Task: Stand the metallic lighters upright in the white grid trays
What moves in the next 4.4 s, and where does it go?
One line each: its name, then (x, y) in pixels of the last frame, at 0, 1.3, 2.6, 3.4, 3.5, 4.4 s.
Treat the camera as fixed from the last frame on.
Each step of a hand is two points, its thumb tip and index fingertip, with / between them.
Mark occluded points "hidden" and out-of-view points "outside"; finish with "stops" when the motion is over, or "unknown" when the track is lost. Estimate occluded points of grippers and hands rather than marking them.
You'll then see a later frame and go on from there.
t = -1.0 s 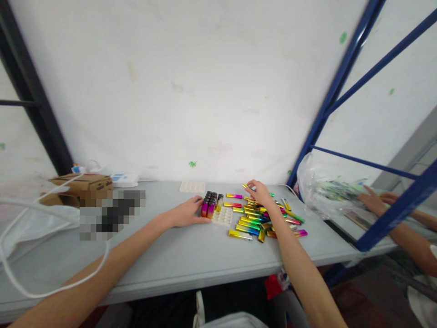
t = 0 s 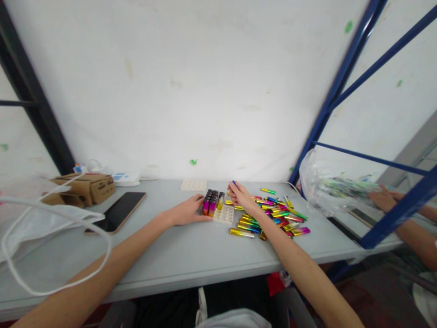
blue and gold lighter: (235, 185) (232, 186) (220, 205) stops
green and gold lighter: (268, 190) (268, 190) (268, 190) (268, 190) (266, 190) (244, 183)
right hand: (228, 183)/(229, 191) (227, 185)/(228, 192) (220, 207)/(225, 212) (233, 192)/(236, 199) (248, 184)/(247, 188) (240, 183)/(238, 182)

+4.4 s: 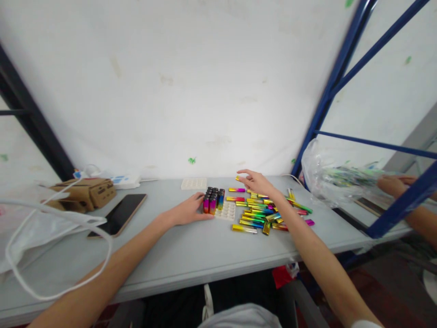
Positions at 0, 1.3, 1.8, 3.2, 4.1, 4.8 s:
green and gold lighter: (243, 179) (233, 190) (233, 189) (220, 204) stops
silver and gold lighter: (244, 229) (244, 229) (244, 229) (244, 229) (244, 229) (234, 182)
right hand: (240, 179)/(238, 177) (230, 180)/(236, 193) (232, 176)/(234, 193) (217, 202)/(226, 202) (237, 224)/(240, 222) (232, 183)/(234, 183)

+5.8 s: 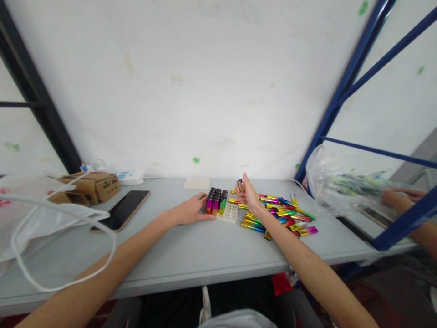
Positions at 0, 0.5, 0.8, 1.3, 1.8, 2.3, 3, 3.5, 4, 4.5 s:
silver and gold lighter: (240, 186) (238, 191) (237, 192) (233, 187) (222, 207) stops
right hand: (241, 173)/(241, 190) (235, 181)/(240, 196) (235, 183)/(240, 197) (230, 186)/(232, 189) (221, 210)/(222, 203) (238, 194)/(236, 192) (244, 196)/(242, 194) (240, 182)/(242, 188) (243, 175)/(245, 191) (233, 188)/(243, 197)

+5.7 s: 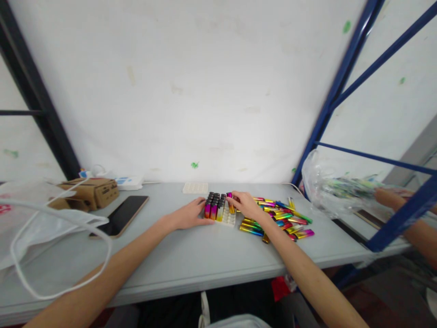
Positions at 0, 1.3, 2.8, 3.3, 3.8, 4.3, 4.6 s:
green and gold lighter: hidden hidden (245, 191) (242, 195) (242, 192) (233, 203) (230, 206)
right hand: (226, 198)/(232, 205) (226, 210)/(230, 208) (242, 182)/(240, 192) (240, 187)/(244, 200) (242, 183)/(239, 197) (229, 195)/(233, 198) (226, 200)/(233, 203)

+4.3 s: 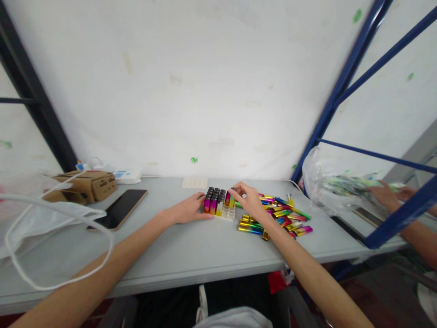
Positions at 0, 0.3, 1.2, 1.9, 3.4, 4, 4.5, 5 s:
red and gold lighter: hidden hidden (237, 200) (247, 186) (239, 187) (228, 203) stops
green and gold lighter: (238, 204) (238, 204) (238, 204) (238, 204) (238, 204) (239, 203) (239, 202) (243, 189)
right hand: (229, 190)/(232, 194) (225, 195)/(232, 198) (239, 202)/(240, 202) (248, 175)/(247, 179) (235, 187)/(237, 193) (227, 201)/(228, 195) (239, 204)/(240, 202) (241, 186)/(243, 187)

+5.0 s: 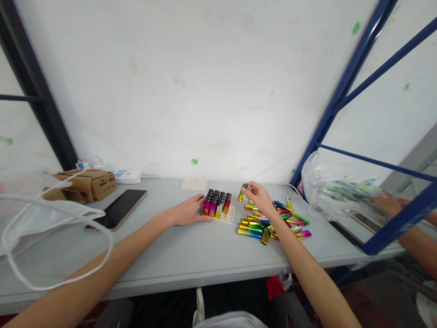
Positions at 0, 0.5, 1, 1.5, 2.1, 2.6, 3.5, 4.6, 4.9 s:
green and gold lighter: (242, 192) (250, 185) (245, 194) (245, 192) (233, 204) (227, 209) stops
metallic lighter with black top: hidden hidden hidden hidden hidden hidden (260, 202) (247, 191) (245, 192)
right hand: (241, 189)/(243, 190) (245, 182)/(244, 185) (243, 186)/(246, 198) (245, 182)/(242, 195) (231, 198)/(235, 198) (227, 206)/(233, 203) (253, 210)/(255, 207) (240, 188)/(248, 200) (240, 190)/(246, 202)

